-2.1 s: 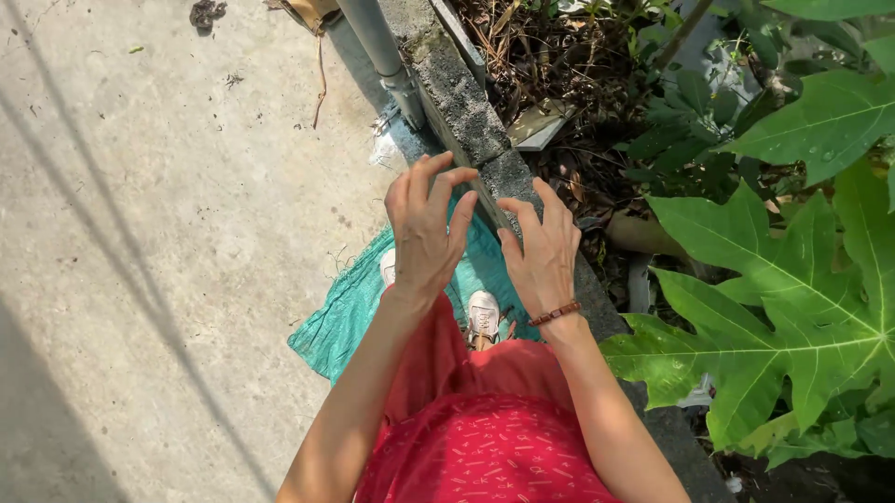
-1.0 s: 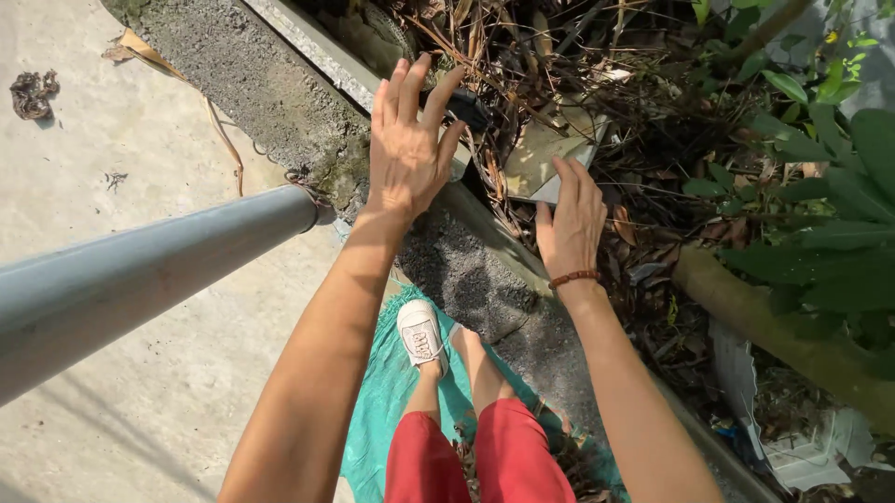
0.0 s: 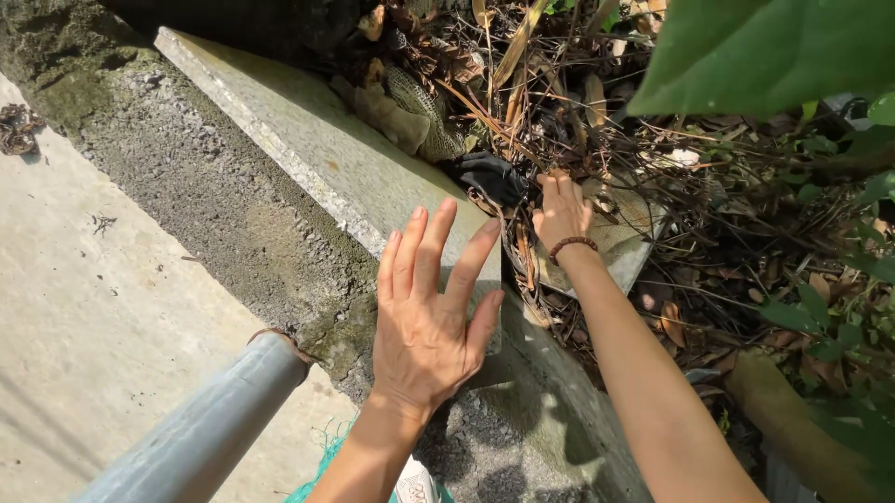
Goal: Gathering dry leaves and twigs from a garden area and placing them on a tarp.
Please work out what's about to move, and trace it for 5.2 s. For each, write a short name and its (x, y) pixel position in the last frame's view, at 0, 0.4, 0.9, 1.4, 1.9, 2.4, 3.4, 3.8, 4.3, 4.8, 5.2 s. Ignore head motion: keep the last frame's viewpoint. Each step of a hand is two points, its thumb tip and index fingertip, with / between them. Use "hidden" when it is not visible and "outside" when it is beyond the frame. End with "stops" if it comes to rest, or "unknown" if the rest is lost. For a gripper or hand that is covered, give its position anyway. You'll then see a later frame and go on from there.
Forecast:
long brown stick: (487, 120) (487, 120) (503, 137) (575, 239) (668, 474) outside outside outside hidden hidden hidden
left hand: (498, 291)/(492, 224) (498, 294)/(484, 225) (497, 293)/(485, 231) (506, 307)/(501, 253) (507, 317)/(503, 261) (509, 324)/(500, 266) outside outside outside (461, 276)/(474, 241) (465, 267)/(469, 216)
right hand: (544, 213)/(542, 178) (540, 214)/(547, 181) (567, 201)/(571, 194) (611, 301)/(614, 295) (646, 470)/(646, 444) outside outside outside outside (615, 425)/(623, 407) (524, 241)/(523, 230)

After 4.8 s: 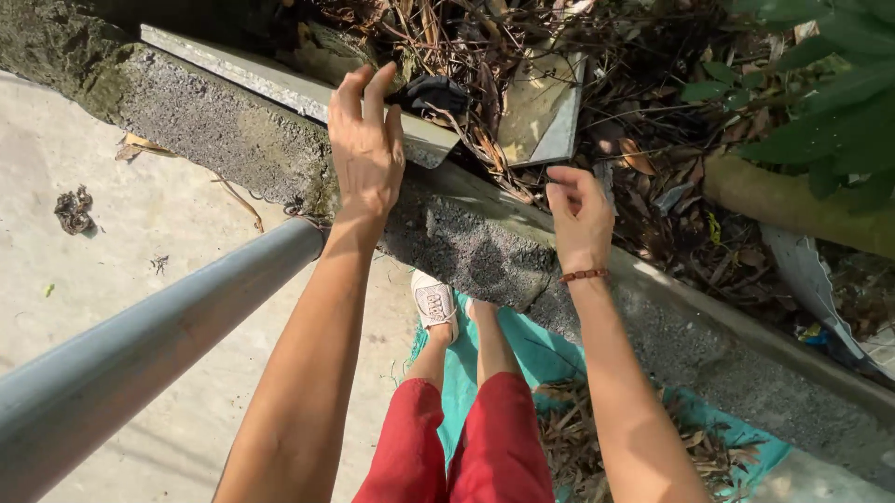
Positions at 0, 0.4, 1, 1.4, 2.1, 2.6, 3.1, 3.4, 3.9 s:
black fabric glove: (435, 95) (435, 95) (428, 97) (433, 97) (278, 36) (230, 142) stops
left hand: (394, 107)/(387, 71) (399, 107)/(383, 64) (377, 112)/(352, 69) (378, 118)/(360, 78) (381, 131)/(368, 111) (396, 133)/(377, 107) (398, 121)/(383, 88) (439, 105)/(418, 65) (441, 112)/(421, 76)
right hand: (556, 192)/(558, 178) (470, 123)/(468, 117) (431, 121)/(431, 108) (429, 119)/(435, 111) (322, 71)/(283, 34) (266, 160)/(244, 144) (498, 123)/(495, 108) (552, 74)/(559, 39) (559, 76)/(554, 77)

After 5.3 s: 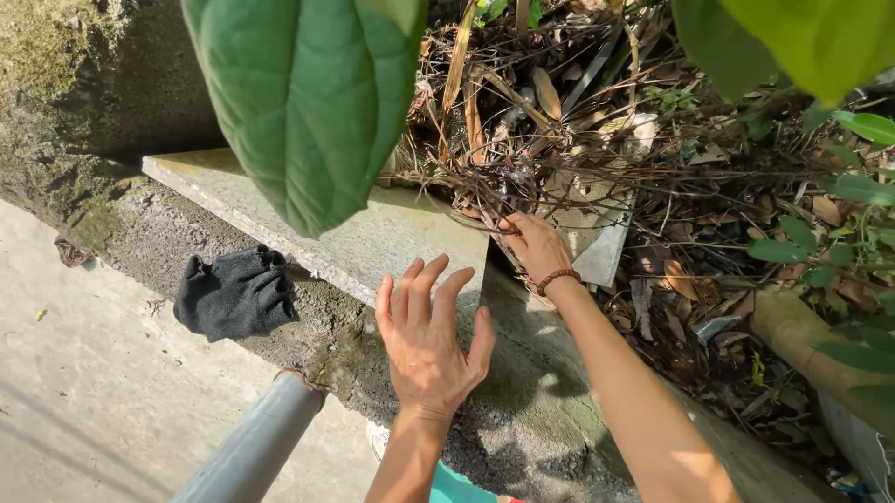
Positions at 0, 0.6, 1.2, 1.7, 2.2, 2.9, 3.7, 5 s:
reddish-brown twig: (538, 210) (747, 225) outside outside outside outside hidden hidden
left hand: (482, 310)/(466, 274) (483, 328)/(466, 288) (485, 327)/(475, 295) outside outside outside outside (474, 315)/(480, 279)
right hand: (505, 242)/(506, 227) (747, 285)/(730, 271) outside outside outside outside outside (565, 291)/(565, 273)

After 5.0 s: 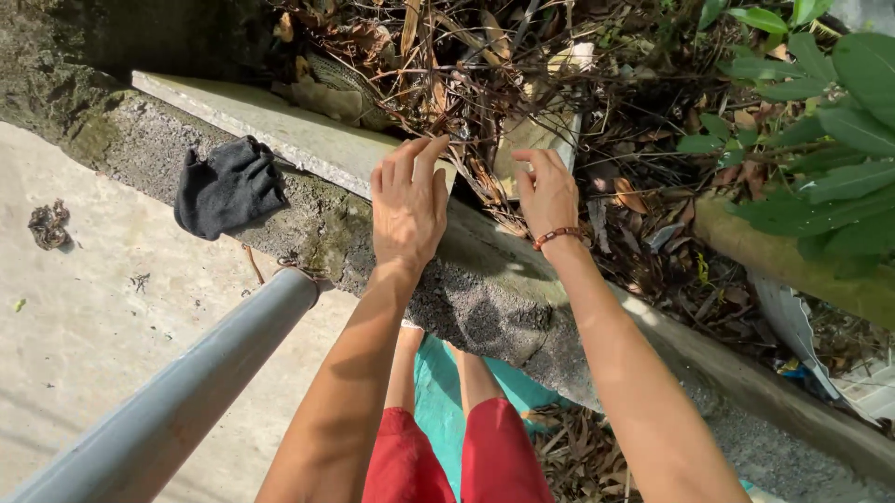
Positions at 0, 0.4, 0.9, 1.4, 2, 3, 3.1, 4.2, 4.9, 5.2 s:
thin curved dark twig: hidden hidden (514, 90) (540, 189) (591, 376) outside outside hidden hidden hidden
left hand: (441, 173)/(442, 137) (433, 172)/(436, 137) (433, 175)/(437, 148) (441, 178)/(444, 157) (489, 270)/(520, 257) outside outside outside (467, 214)/(483, 187) (454, 179)/(464, 141)
right hand: (520, 171)/(519, 156) (524, 113)/(540, 87) (522, 107)/(536, 90) (594, 144)/(589, 131) (760, 436)/(780, 418) outside outside outside (563, 315)/(560, 296) (559, 210)/(558, 192)

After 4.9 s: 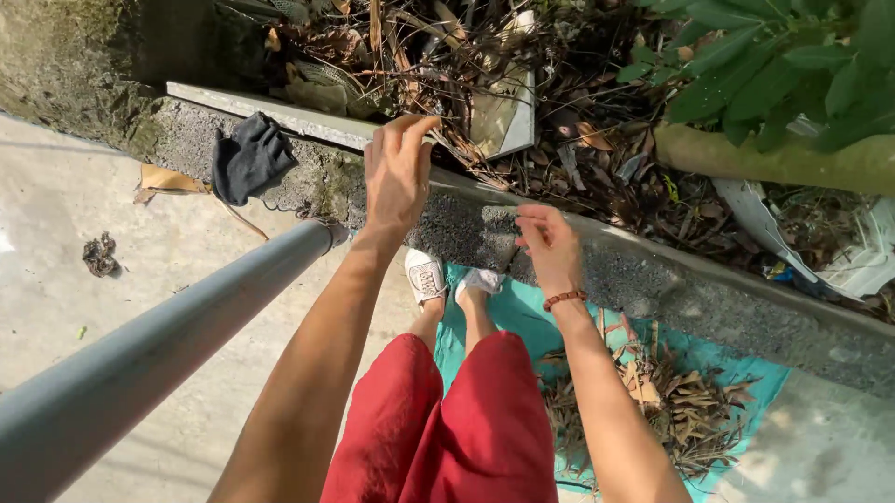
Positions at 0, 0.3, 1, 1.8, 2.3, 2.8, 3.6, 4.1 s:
branched dry twig cluster: hidden (453, 45) (460, 39) (449, 64) (456, 59) (496, 29) (673, 352) (715, 433)
left hand: (427, 141)/(434, 117) (420, 129)/(421, 96) (418, 126)/(415, 96) (413, 129)/(407, 94) (412, 66)/(331, 44) (439, 75)/(427, 59) (553, 402)/(606, 399) (599, 437)/(646, 442)
right hand: (526, 222)/(523, 210) (514, 147)/(512, 134) (505, 71)/(507, 52) (560, 112)/(558, 106) (589, 133)/(587, 125) (627, 192)/(639, 172) (595, 328)/(600, 309) (652, 398)/(662, 388)

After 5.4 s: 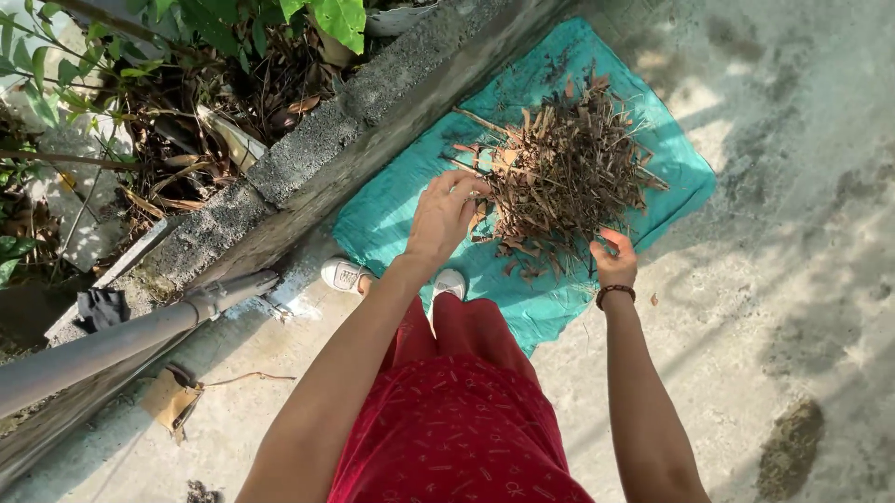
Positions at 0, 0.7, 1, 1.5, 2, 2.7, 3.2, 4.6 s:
left hand: (470, 204)/(485, 193) (218, 205)/(216, 191) (120, 218)/(113, 203) (105, 214)/(98, 203) (108, 219)/(96, 213) (121, 207)/(90, 211) (118, 206)/(85, 209) (121, 208)/(100, 211)
right hand: (589, 242)/(603, 229) (357, 213)/(352, 201) (269, 207)/(262, 197) (208, 190)/(200, 183) (231, 167)/(225, 165) (238, 176)/(225, 168) (258, 173)/(246, 170) (234, 162)/(246, 172)

